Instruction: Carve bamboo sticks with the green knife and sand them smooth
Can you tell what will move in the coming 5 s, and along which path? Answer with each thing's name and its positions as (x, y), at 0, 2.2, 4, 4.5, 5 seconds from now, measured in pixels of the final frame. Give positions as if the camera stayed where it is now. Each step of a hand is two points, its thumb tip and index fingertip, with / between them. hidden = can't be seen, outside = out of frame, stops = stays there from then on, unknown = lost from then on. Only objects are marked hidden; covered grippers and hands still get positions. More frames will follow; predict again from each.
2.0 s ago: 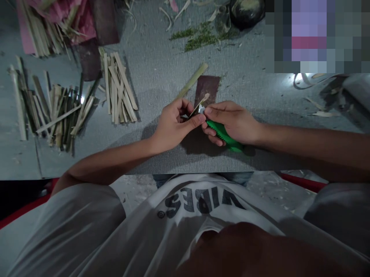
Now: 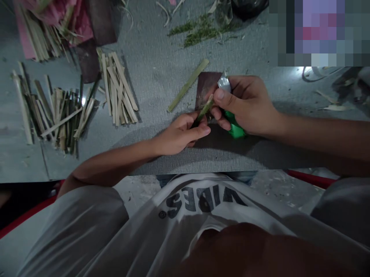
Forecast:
green utility knife: (230, 114) (223, 139) (220, 140) (224, 139) (223, 139)
left hand: (227, 134)/(200, 130) (232, 143)/(205, 142) (229, 139)/(207, 142) (233, 145)/(204, 142) (232, 142)/(204, 139)
right hand: (200, 92)/(216, 105) (196, 129)/(205, 143) (193, 124)/(207, 141) (192, 128)/(208, 140) (190, 129)/(209, 142)

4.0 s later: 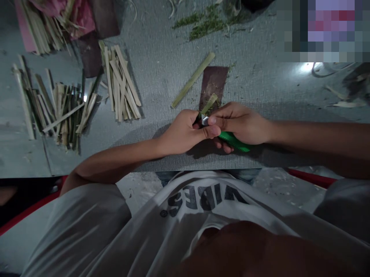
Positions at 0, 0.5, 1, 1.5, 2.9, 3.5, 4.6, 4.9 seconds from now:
green utility knife: (227, 136) (230, 136) (230, 135) (227, 135) (231, 136) (232, 135) (231, 131) (233, 133)
thin green-skinned bamboo stick: (201, 113) (202, 114) (202, 113) (203, 111) (202, 114) (202, 114) (206, 107) (209, 115)
left hand: (238, 134)/(212, 138) (242, 140)/(209, 138) (241, 137)/(209, 136) (233, 132)/(209, 134) (234, 131)/(207, 134) (229, 127)/(207, 131) (235, 128)/(209, 136) (238, 136)/(214, 143)
right hand: (201, 119)/(212, 137) (197, 124)/(214, 136) (197, 124)/(214, 138) (195, 118)/(214, 134) (192, 121)/(212, 135) (193, 122)/(212, 135) (205, 114)/(215, 132) (207, 125)/(216, 138)

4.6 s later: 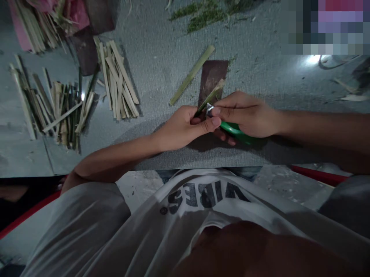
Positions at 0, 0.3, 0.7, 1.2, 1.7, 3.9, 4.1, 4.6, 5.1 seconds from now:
green utility knife: (230, 128) (232, 130) (228, 131) (229, 131) (229, 132) (229, 118) (228, 125) (234, 128) (233, 123)
thin green-skinned bamboo stick: (205, 104) (207, 112) (205, 110) (205, 108) (203, 105) (204, 103) (205, 103) (206, 103) (202, 101)
left hand: (234, 125)/(208, 134) (237, 133)/(213, 141) (231, 127)/(207, 141) (236, 122)/(210, 139) (235, 121)/(210, 137) (221, 104)/(198, 127) (211, 110)/(201, 127) (203, 115)/(200, 127) (202, 113)/(196, 125)
right hand: (202, 111)/(214, 129) (205, 123)/(215, 136) (204, 117)/(215, 134) (206, 114)/(214, 132) (202, 111)/(211, 129) (206, 92)/(216, 115) (198, 108)/(213, 126) (198, 112)/(212, 127) (197, 108)/(212, 124)

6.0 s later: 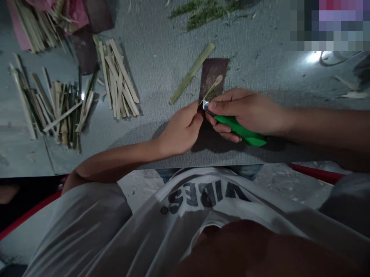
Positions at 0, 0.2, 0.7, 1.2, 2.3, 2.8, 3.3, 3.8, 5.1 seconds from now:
green utility knife: (235, 126) (235, 128) (238, 122) (239, 115) (236, 100) (251, 84) (238, 112) (230, 120) (234, 131)
thin green-skinned bamboo stick: (203, 100) (204, 98) (203, 99) (203, 98) (201, 99) (210, 96) (211, 87) (212, 92) (210, 96)
left hand: (200, 113)/(197, 123) (198, 113)/(199, 123) (199, 112)/(197, 122) (202, 108)/(196, 120) (203, 107)/(197, 120) (209, 103)/(203, 123) (207, 101)/(194, 120) (205, 109)/(193, 124) (239, 131)/(208, 129)
right hand: (200, 112)/(211, 127) (200, 113)/(213, 128) (204, 104)/(214, 121) (205, 97)/(215, 115) (198, 82)/(219, 95) (221, 56)/(229, 62) (214, 85)/(220, 106) (202, 108)/(212, 121) (192, 119)/(216, 131)

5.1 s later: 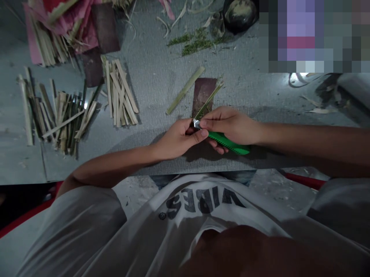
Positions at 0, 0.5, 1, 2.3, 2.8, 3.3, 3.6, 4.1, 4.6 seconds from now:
green utility knife: (221, 139) (221, 137) (226, 124) (221, 131) (222, 131) (220, 133) (220, 132) (224, 125) (224, 125)
left hand: (225, 139)/(200, 137) (227, 131)/(200, 137) (217, 135)/(187, 131) (194, 140)/(188, 133) (198, 139)/(191, 134) (197, 140)/(189, 134) (197, 139)/(187, 133) (193, 137)/(185, 131) (195, 138)/(184, 131)
right hand: (186, 128)/(207, 139) (187, 117)/(207, 133) (189, 107)/(207, 123) (186, 114)/(205, 127) (184, 115)/(204, 130) (185, 113)/(202, 127) (186, 115)/(202, 126) (191, 110)/(203, 121) (192, 111)/(206, 121)

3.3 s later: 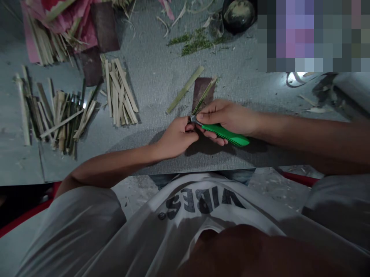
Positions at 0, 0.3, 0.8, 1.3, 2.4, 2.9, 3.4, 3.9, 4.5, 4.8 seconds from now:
green utility knife: (220, 132) (220, 131) (224, 124) (225, 124) (222, 127) (229, 120) (226, 122) stops
thin green-skinned bamboo stick: (198, 107) (197, 105) (196, 105) (196, 105) (200, 97) (201, 100) (199, 100) stops
left hand: (197, 139)/(189, 133) (197, 138)/(187, 132) (193, 137)/(185, 130) (195, 137)/(184, 131) (208, 113)/(188, 115) (212, 116)/(188, 118) (208, 115)/(187, 118) (211, 111)/(187, 118) (205, 114)/(187, 118) (203, 113)/(187, 118)
right hand: (185, 112)/(202, 126) (186, 114)/(202, 125) (191, 109)/(203, 120) (192, 110)/(206, 120) (189, 106)/(202, 125) (195, 106)/(205, 120) (195, 109)/(205, 122) (192, 109)/(207, 121) (193, 100)/(207, 118) (192, 101)/(206, 119)

